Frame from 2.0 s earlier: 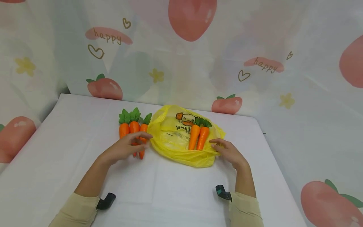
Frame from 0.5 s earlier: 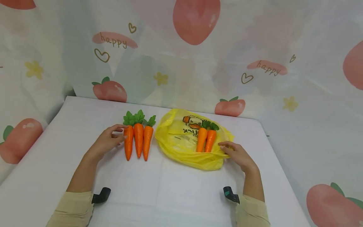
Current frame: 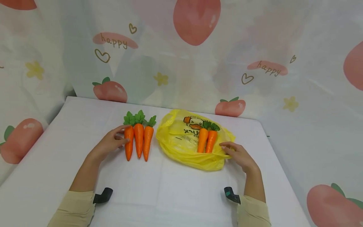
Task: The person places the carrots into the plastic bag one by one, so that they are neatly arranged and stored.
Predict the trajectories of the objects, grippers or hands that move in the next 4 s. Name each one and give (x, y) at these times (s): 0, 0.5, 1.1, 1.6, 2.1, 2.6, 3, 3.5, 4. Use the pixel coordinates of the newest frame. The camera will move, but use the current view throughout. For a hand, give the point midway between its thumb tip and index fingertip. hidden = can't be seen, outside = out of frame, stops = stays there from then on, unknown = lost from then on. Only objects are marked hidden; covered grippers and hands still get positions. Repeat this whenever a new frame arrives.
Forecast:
orange toy carrot with green leaves: (129, 137) (129, 137) (127, 136) (126, 134) (130, 133) (134, 139) (138, 141) (146, 145) (151, 146)
left hand: (137, 133) (140, 135) (137, 134) (136, 132) (140, 130) (144, 137) (148, 140) (155, 145) (161, 148)

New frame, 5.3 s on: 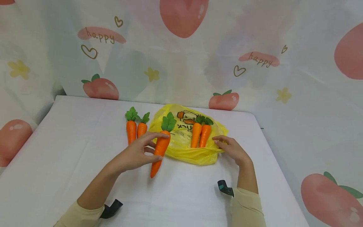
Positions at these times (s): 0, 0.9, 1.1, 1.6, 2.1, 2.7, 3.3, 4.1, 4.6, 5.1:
orange toy carrot with green leaves: (162, 146) (169, 145) (170, 146) (174, 143) (179, 141) (180, 139) (182, 136) (186, 134) stops
left hand: (173, 148) (180, 147) (182, 146) (186, 143) (190, 142) (192, 137) (192, 134) (197, 131) stops

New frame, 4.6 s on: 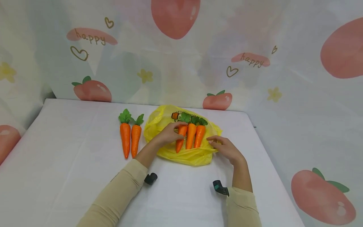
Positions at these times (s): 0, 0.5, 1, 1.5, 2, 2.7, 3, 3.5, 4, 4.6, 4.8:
left hand: (193, 131) (192, 130) (193, 130) (193, 130) (191, 129) (188, 128) (183, 127) (183, 128) (180, 131) (175, 135) (172, 136)

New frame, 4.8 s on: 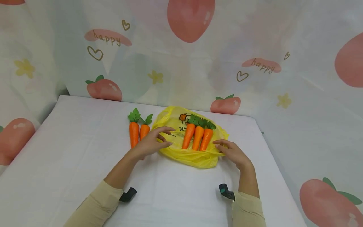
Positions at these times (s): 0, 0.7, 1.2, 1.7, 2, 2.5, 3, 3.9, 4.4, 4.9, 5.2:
left hand: (180, 137) (169, 139) (160, 137) (152, 133) (146, 132) (142, 131) (142, 132) (144, 136) (144, 134) (143, 134) (142, 131)

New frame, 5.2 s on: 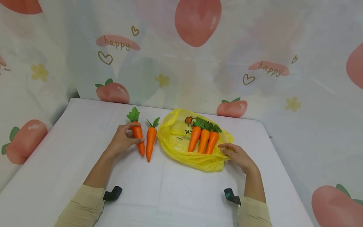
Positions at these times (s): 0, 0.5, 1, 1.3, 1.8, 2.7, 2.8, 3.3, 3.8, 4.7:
orange toy carrot with green leaves: (138, 133) (137, 132) (136, 129) (134, 129) (141, 130) (155, 129) (157, 129) (166, 130) (174, 131) (183, 136)
left hand: (149, 133) (149, 131) (147, 130) (146, 130) (152, 131) (166, 129) (168, 129) (177, 131) (186, 132) (194, 137)

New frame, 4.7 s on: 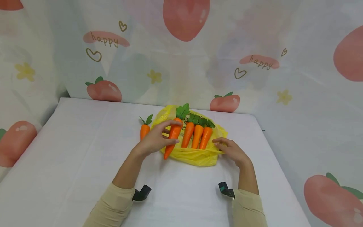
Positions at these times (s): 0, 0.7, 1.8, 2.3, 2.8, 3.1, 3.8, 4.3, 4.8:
left hand: (187, 133) (188, 135) (190, 131) (191, 129) stops

